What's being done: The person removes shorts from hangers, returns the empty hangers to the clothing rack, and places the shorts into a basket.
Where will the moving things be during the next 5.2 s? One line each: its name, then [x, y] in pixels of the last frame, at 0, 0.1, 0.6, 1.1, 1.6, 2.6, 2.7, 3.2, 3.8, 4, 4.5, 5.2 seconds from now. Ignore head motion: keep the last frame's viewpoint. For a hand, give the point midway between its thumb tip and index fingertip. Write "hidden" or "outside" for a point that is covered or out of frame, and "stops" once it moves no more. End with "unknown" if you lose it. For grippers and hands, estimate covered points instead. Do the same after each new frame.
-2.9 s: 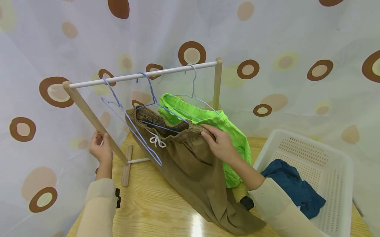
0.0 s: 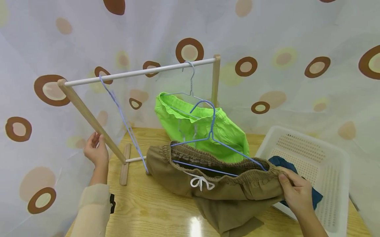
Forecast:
brown drawstring shorts: [220, 190] [222, 194] [224, 200] [226, 200] [227, 204] [226, 204] [226, 203] [225, 202] [219, 204] [214, 203] [208, 202] [206, 203]
blue wire hanger: [211, 140] [216, 144] [223, 155] [220, 156] [217, 162] [209, 163] [205, 163] [191, 159] [192, 157] [194, 158] [199, 159] [212, 167]
left hand: [107, 133] [107, 134] [118, 145] [165, 159] [185, 171] [184, 175] [182, 175] [172, 177] [173, 175] [175, 176] [178, 175] [184, 177]
right hand: [277, 167] [281, 173] [287, 182] [286, 182] [287, 182] [287, 178] [290, 178] [299, 185] [277, 194] [261, 197] [243, 203] [291, 184]

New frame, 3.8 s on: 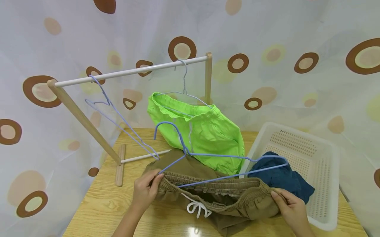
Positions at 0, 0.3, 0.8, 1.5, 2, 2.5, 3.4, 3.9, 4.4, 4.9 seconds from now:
brown drawstring shorts: [215, 199] [210, 198] [205, 197] [202, 200] [205, 202] [208, 201] [207, 196] [198, 196] stops
blue wire hanger: [187, 155] [189, 156] [194, 156] [207, 164] [211, 165] [235, 168] [277, 140] [268, 134] [247, 126] [215, 109]
left hand: [168, 173] [170, 174] [173, 173] [180, 175] [184, 173] [178, 169] [184, 168] [184, 168] [148, 156] [116, 140]
right hand: [271, 188] [256, 192] [239, 198] [284, 178] [291, 184] [315, 191] [352, 189] [343, 187] [322, 177] [285, 160]

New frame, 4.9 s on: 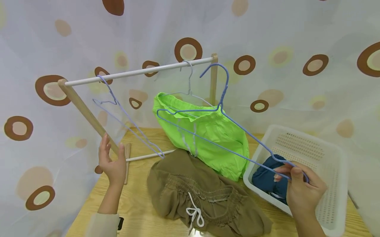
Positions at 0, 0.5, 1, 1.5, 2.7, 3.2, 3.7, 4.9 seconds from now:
blue wire hanger: [220, 110] [195, 95] [181, 86] [166, 87] [167, 96] [163, 96] stops
left hand: [122, 139] [105, 124] [100, 121] [107, 124] [104, 126] [105, 126] [105, 126] [96, 124]
right hand: [290, 163] [259, 143] [236, 134] [214, 129] [212, 136] [226, 142] [211, 202] [208, 204]

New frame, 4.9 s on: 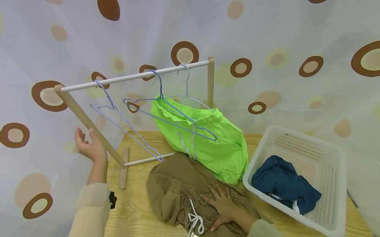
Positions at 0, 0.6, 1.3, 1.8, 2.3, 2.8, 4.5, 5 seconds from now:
brown drawstring shorts: [199, 199] [200, 199] [208, 206] [214, 210] [219, 213] [221, 213] [301, 207] hidden
left hand: [93, 128] [150, 143] [209, 158] [238, 164] [249, 167] [248, 171] stops
right hand: [207, 207] [209, 208] [221, 212] [228, 218] [231, 223] [231, 224] [331, 185] unknown

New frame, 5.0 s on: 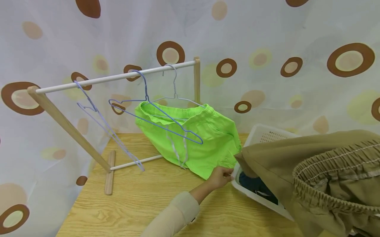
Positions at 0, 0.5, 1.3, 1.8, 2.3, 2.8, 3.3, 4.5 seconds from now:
brown drawstring shorts: hidden hidden [282, 166] [284, 166] [287, 165] [290, 164] stops
left hand: [237, 171] [237, 171] [238, 171] [238, 171] [237, 171] [237, 170] [227, 167] [149, 164]

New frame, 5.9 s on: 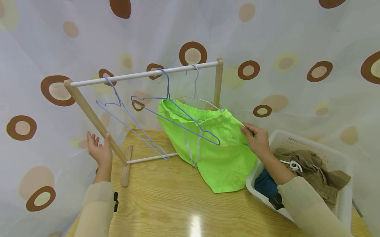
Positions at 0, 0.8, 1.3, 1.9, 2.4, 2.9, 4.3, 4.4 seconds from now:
neon green shorts: [214, 144] [213, 144] [213, 144] [216, 144] [219, 142] [224, 141] [228, 184] [229, 187]
pale white wire hanger: [195, 98] [195, 97] [195, 98] [196, 99] [205, 91] [215, 94] [224, 144] [224, 148]
right hand: [243, 126] [239, 126] [238, 125] [243, 121] [251, 118] [259, 123] [273, 181] [274, 185]

